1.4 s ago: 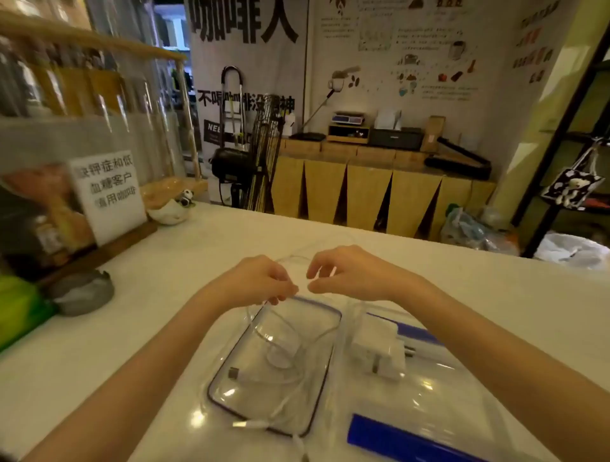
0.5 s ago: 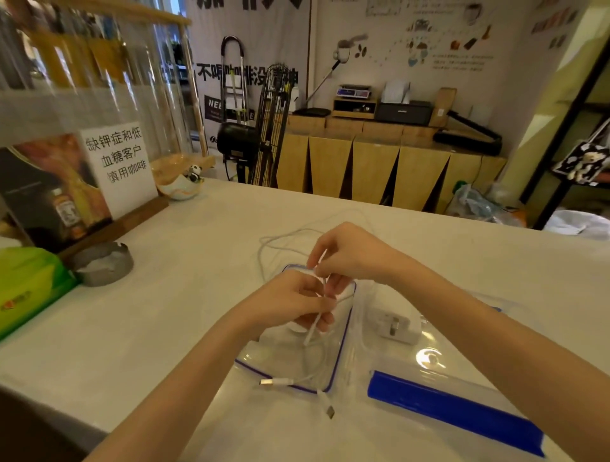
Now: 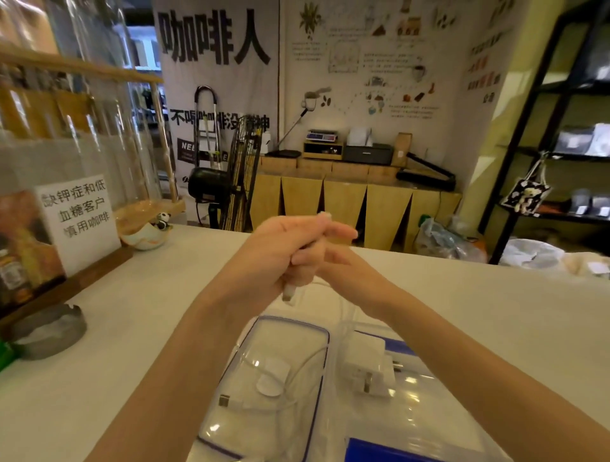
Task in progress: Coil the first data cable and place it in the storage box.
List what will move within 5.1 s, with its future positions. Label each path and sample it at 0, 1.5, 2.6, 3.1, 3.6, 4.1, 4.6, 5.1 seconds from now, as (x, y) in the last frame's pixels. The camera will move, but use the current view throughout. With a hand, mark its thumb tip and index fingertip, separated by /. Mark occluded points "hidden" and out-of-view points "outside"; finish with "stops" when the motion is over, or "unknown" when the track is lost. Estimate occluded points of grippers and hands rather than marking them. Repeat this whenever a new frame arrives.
white data cable: (297, 281) (286, 249) (319, 218) (298, 238) (332, 231) (328, 216) (312, 220) (334, 235)
left hand: (332, 216)/(360, 236) (274, 174)/(290, 171) (311, 190)/(323, 205) (264, 182)/(289, 177) (341, 229)/(345, 254) (314, 188)/(332, 195) (280, 185)/(307, 181) (343, 226)/(356, 251)
right hand: (287, 258)/(272, 257) (277, 279)/(257, 283) (328, 206)/(305, 221) (299, 282)/(279, 275) (340, 236)/(331, 248) (332, 223)/(311, 230) (340, 275)/(329, 283) (342, 220)/(330, 222)

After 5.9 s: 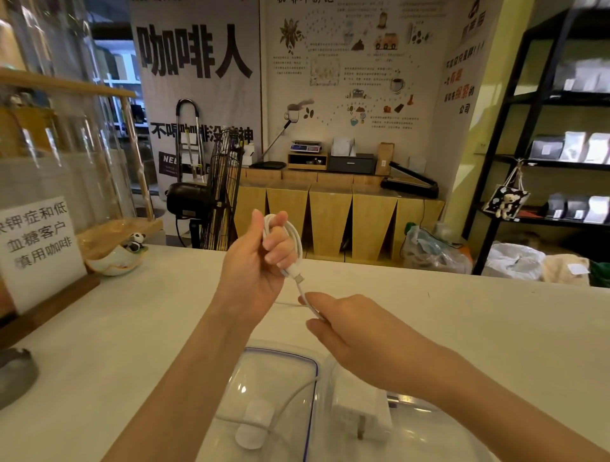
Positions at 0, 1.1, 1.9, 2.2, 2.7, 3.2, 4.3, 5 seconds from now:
white data cable: (289, 245) (335, 301) (340, 290) (336, 286) (344, 284) (343, 290) (436, 419) (440, 431)
left hand: (255, 210)/(287, 217) (340, 239)/(354, 290) (333, 266)/(330, 293) (333, 262)/(328, 293) (342, 262)/(347, 288) (342, 269)/(333, 299) (443, 391)/(424, 388) (418, 400)/(420, 407)
right hand: (297, 314)/(289, 295) (333, 257)/(341, 282) (340, 258)/(323, 277) (333, 267)/(316, 261) (345, 269)/(336, 241) (363, 250)/(340, 293) (452, 412)/(458, 412) (472, 418)/(477, 416)

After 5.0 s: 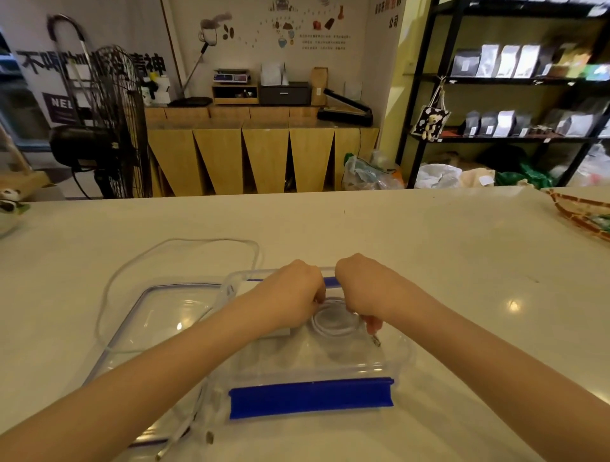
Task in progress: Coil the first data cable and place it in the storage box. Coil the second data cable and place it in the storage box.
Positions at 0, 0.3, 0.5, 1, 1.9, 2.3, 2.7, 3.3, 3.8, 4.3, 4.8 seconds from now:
white data cable: (170, 240) (170, 240) (170, 240) (185, 344) (182, 251) (160, 229) (144, 222) (158, 178) (136, 218) (141, 203) (135, 195)
left hand: (315, 298)/(320, 304) (317, 302)/(329, 300) (314, 290)/(326, 284) (159, 336)/(163, 330) (151, 265)/(186, 267) (36, 80)/(107, 82) (105, 145)/(138, 147) (42, 105)/(80, 118) (69, 134)/(101, 146) (60, 142)/(42, 199) (13, 114)/(19, 109)
right hand: (358, 302)/(356, 298) (361, 299)/(356, 293) (333, 276)/(327, 277) (166, 335)/(173, 330) (118, 217)/(115, 216) (128, 217)/(106, 251) (97, 251)/(77, 252) (134, 155)/(103, 142) (85, 259)/(57, 241) (54, 154)/(60, 160) (56, 265)/(29, 264)

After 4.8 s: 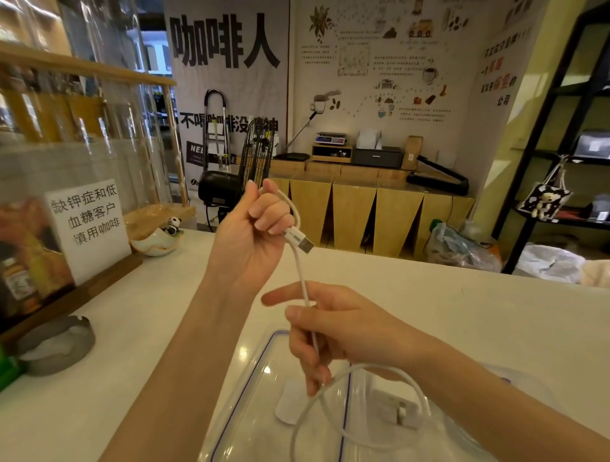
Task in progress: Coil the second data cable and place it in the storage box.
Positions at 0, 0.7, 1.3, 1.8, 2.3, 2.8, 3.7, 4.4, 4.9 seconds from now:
white data cable: (295, 248) (294, 280) (309, 219) (284, 252) (308, 278) (259, 238) (300, 250) (352, 276) (371, 251)
left hand: (259, 184)/(277, 186) (308, 238)/(289, 305) unknown
right hand: (277, 312)/(253, 305) (337, 278)/(318, 284) (310, 263)/(296, 273) (307, 311)/(283, 306) (328, 274)/(313, 267) (342, 244)/(314, 242) (317, 254)/(319, 257) (357, 225)/(350, 249) (384, 218)/(377, 246)

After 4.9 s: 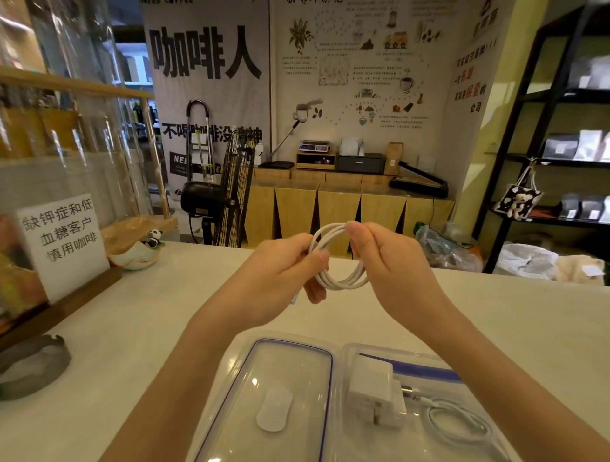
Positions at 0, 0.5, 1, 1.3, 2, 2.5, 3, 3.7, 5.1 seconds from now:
white data cable: (338, 257) (342, 258) (336, 259) (340, 258) (341, 259) (350, 275) (348, 278) (375, 262) (395, 296)
left hand: (331, 248)/(335, 266) (331, 246)/(333, 278) (325, 252)/(325, 284) (329, 250)/(331, 282) (329, 249)/(326, 280) (344, 260)/(334, 294) (337, 261)/(333, 291) (367, 264)/(365, 278) (383, 285)/(394, 302)
right hand: (350, 225)/(344, 252) (365, 206)/(366, 245) (342, 237)/(329, 224) (352, 237)/(344, 223) (368, 234)/(367, 276) (383, 271)/(390, 307) (399, 293)/(385, 315) (393, 268)/(380, 262) (416, 286)/(414, 280)

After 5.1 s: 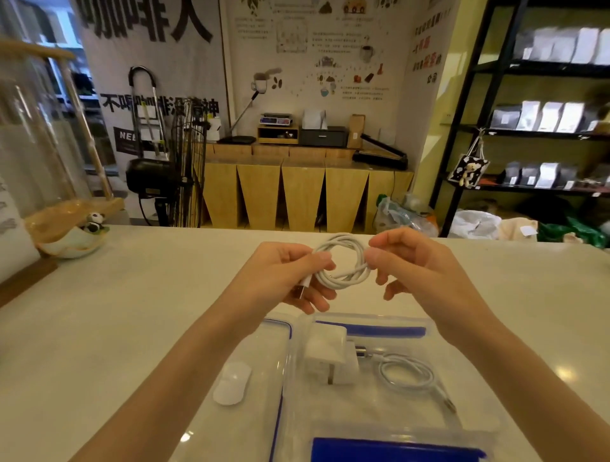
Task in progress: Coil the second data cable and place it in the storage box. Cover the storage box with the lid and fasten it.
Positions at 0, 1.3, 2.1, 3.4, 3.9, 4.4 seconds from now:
white data cable: (340, 262) (365, 386) (372, 395) stops
clear plastic lid with blue seal: (234, 386) (234, 386) (234, 386) (366, 302) (407, 363) (397, 371)
left hand: (330, 252)/(341, 268) (362, 380)/(351, 383) (196, 346)/(195, 332) (382, 367)/(387, 335) (422, 443)/(422, 402) (405, 451)/(402, 402)
right hand: (362, 251)/(361, 245) (374, 392)/(383, 391) (274, 301)/(269, 300) (416, 250)/(408, 255) (456, 329)/(461, 318) (454, 340)/(451, 322)

